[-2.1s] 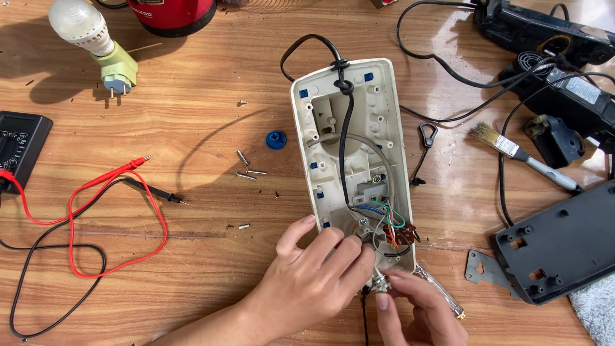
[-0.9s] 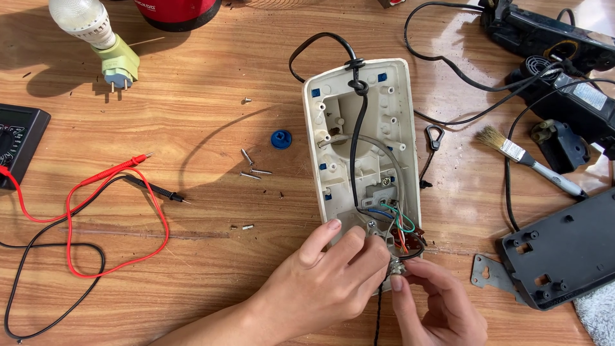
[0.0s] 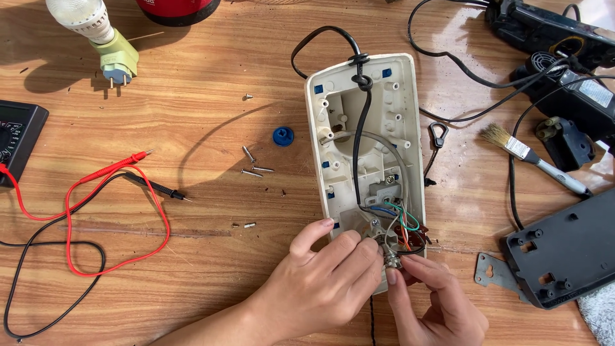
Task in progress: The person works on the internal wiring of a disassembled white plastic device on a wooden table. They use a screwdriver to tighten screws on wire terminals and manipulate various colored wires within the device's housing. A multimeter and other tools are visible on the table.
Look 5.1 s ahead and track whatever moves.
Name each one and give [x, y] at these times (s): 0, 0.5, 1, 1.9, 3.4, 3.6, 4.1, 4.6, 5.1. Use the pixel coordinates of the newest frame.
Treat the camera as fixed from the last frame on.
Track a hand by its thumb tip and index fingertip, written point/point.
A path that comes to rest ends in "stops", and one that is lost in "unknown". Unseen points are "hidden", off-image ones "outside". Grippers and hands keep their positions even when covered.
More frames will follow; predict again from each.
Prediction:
white plastic fan base housing: [367, 160] [367, 160] [366, 159] [370, 158] [371, 157] [367, 156] [361, 159] [362, 154] [359, 174]
metal pull switch mechanism: [392, 259] [380, 254] [380, 244] [378, 240] [375, 243] [375, 242] [375, 240] [378, 243] [380, 253]
left hand: [374, 264]/[373, 260] [372, 252]/[368, 228] [371, 248]/[367, 230] [360, 238]/[354, 248] [353, 246]/[353, 257] [354, 245]/[355, 253] [352, 244]/[357, 247] [364, 252]/[373, 224] [380, 254]/[376, 243]
right hand: [393, 268]/[403, 263] [386, 263]/[391, 257] [386, 251]/[398, 249] [391, 250]/[396, 248] [391, 241]/[397, 247] [388, 244]/[394, 246] [387, 246]/[394, 254] [388, 242]/[415, 209] [385, 252]/[417, 251]

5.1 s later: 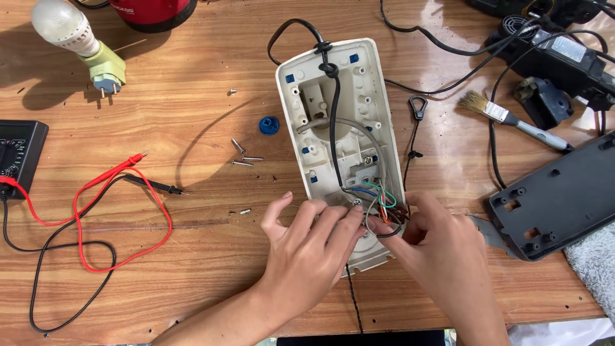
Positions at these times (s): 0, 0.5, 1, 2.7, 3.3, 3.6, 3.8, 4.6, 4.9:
white plastic fan base housing: [340, 151] [350, 150] [357, 155] hidden [359, 159] [348, 161] [348, 162] [351, 160] [349, 157]
left hand: [363, 221]/[357, 211] [338, 219]/[351, 214] [345, 224]/[345, 220] [246, 216]/[238, 203] [302, 259]/[320, 248] [362, 249]/[368, 244] [360, 248]/[367, 238] [361, 250]/[371, 237] [360, 243]/[371, 232]
right hand: [373, 223]/[404, 219] [380, 224]/[398, 157] [379, 217]/[380, 161] unknown

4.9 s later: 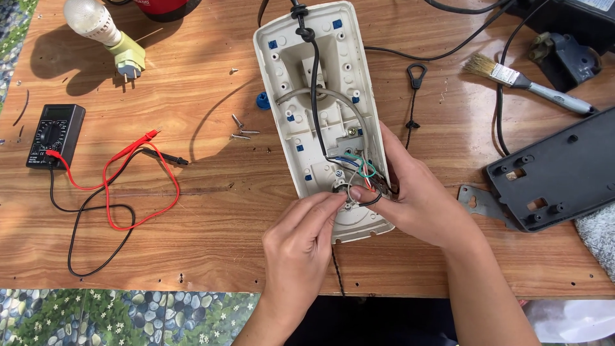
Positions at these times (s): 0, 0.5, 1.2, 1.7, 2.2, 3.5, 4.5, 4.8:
brown switch plate with colored wires: [379, 185] [379, 185] [379, 185] [379, 185] [379, 185] [377, 185] [360, 201] [360, 207]
left hand: [334, 206]/[343, 195] [341, 204]/[344, 193] [336, 205]/[341, 191] [314, 198]/[333, 184] [309, 201]/[337, 180] [329, 186]/[333, 183] [316, 207]/[337, 183] [312, 208]/[336, 184]
right hand: [349, 190]/[356, 118] [348, 191]/[356, 118] [347, 188]/[350, 127] [347, 188]/[350, 134] [449, 172]/[454, 104] [383, 198]/[391, 188] [370, 213]/[370, 200] [367, 208]/[367, 196]

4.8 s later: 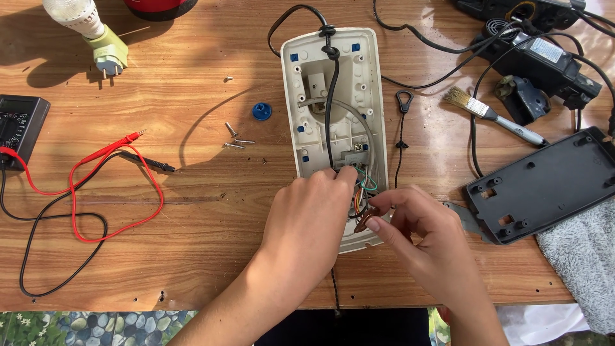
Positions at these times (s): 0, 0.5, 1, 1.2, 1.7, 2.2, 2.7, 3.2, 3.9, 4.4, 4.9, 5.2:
brown switch plate with colored wires: [365, 219] [366, 219] [371, 214] [365, 216] [353, 212] [355, 208] stops
left hand: [313, 220]/[340, 197] [325, 230]/[340, 196] [316, 221]/[341, 197] [314, 218]/[340, 197] [316, 201]/[335, 195] [311, 199]/[334, 192] [325, 194]/[334, 193] [321, 200]/[331, 195] [344, 218]/[342, 194] [341, 215]/[343, 190] stops
right hand: [372, 220]/[371, 209] [357, 238]/[371, 217] [379, 221]/[367, 200] [374, 222]/[370, 212] [358, 225]/[364, 217] [363, 216]/[369, 219] [363, 210]/[371, 209] [361, 213]/[370, 212] [357, 206]/[369, 214] [364, 209]/[370, 219] [375, 209]/[372, 222] [363, 208]/[372, 222]

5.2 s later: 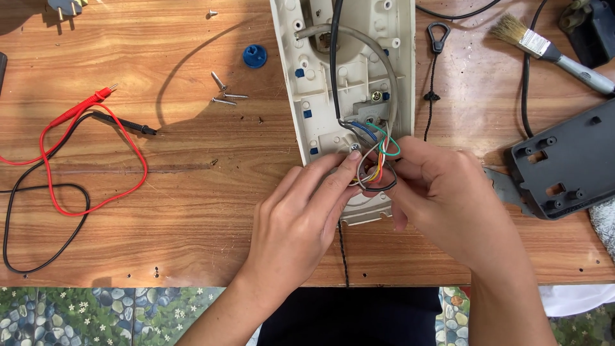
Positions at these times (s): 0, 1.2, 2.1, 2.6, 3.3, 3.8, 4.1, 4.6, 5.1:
white plastic fan base housing: [347, 82] [371, 68] [357, 75] [348, 77] [344, 76] [342, 76] [344, 76] [346, 76] [356, 110]
left hand: [355, 186]/[358, 153] [334, 183]/[335, 163] [359, 185]/[355, 159] [362, 184]/[362, 150] [360, 182]/[365, 152] [361, 184]/[366, 152] [359, 186]/[364, 152] [357, 184]/[362, 152] [354, 184]/[358, 155]
right hand: [380, 178]/[392, 195] [406, 187]/[386, 173] [378, 175]/[381, 182] [376, 178]/[403, 189] [375, 173]/[404, 186] [399, 183]/[383, 182] [386, 183]/[393, 188] [389, 179]/[389, 188] [381, 176]/[373, 171]

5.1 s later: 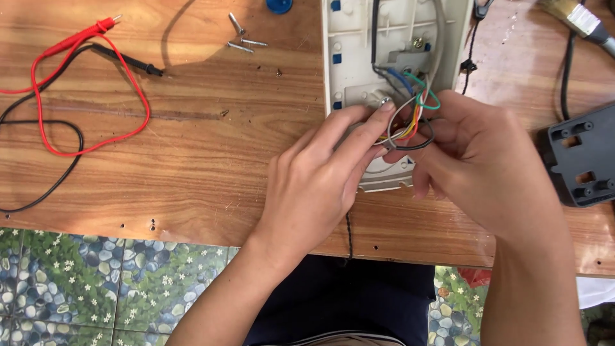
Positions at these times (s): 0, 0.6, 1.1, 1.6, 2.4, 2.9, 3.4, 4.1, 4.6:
white plastic fan base housing: [392, 58] [396, 45] [388, 28] [415, 1] [418, 13] [416, 17] [415, 15] [353, 19] [344, 22]
metal pull switch mechanism: hidden hidden [396, 134] [429, 138] hidden hidden hidden [331, 126] hidden
brown switch plate with colored wires: [404, 133] [405, 134] [425, 130] [446, 129] hidden hidden hidden [383, 135] [379, 131]
left hand: [378, 145]/[389, 108] [350, 151]/[370, 107] [341, 162]/[288, 98] [338, 152]/[316, 101] [343, 155]/[322, 109] [346, 156]/[324, 110] [343, 156]/[322, 111] [340, 169]/[324, 141] [384, 147]/[365, 123]
right hand: [406, 139]/[398, 133] [420, 146]/[402, 135] [419, 138]/[418, 126] [443, 147]/[437, 121] [440, 140]/[441, 138] [431, 141]/[429, 135] [438, 155]/[428, 139] [410, 158]/[386, 140] [417, 158]/[394, 143]

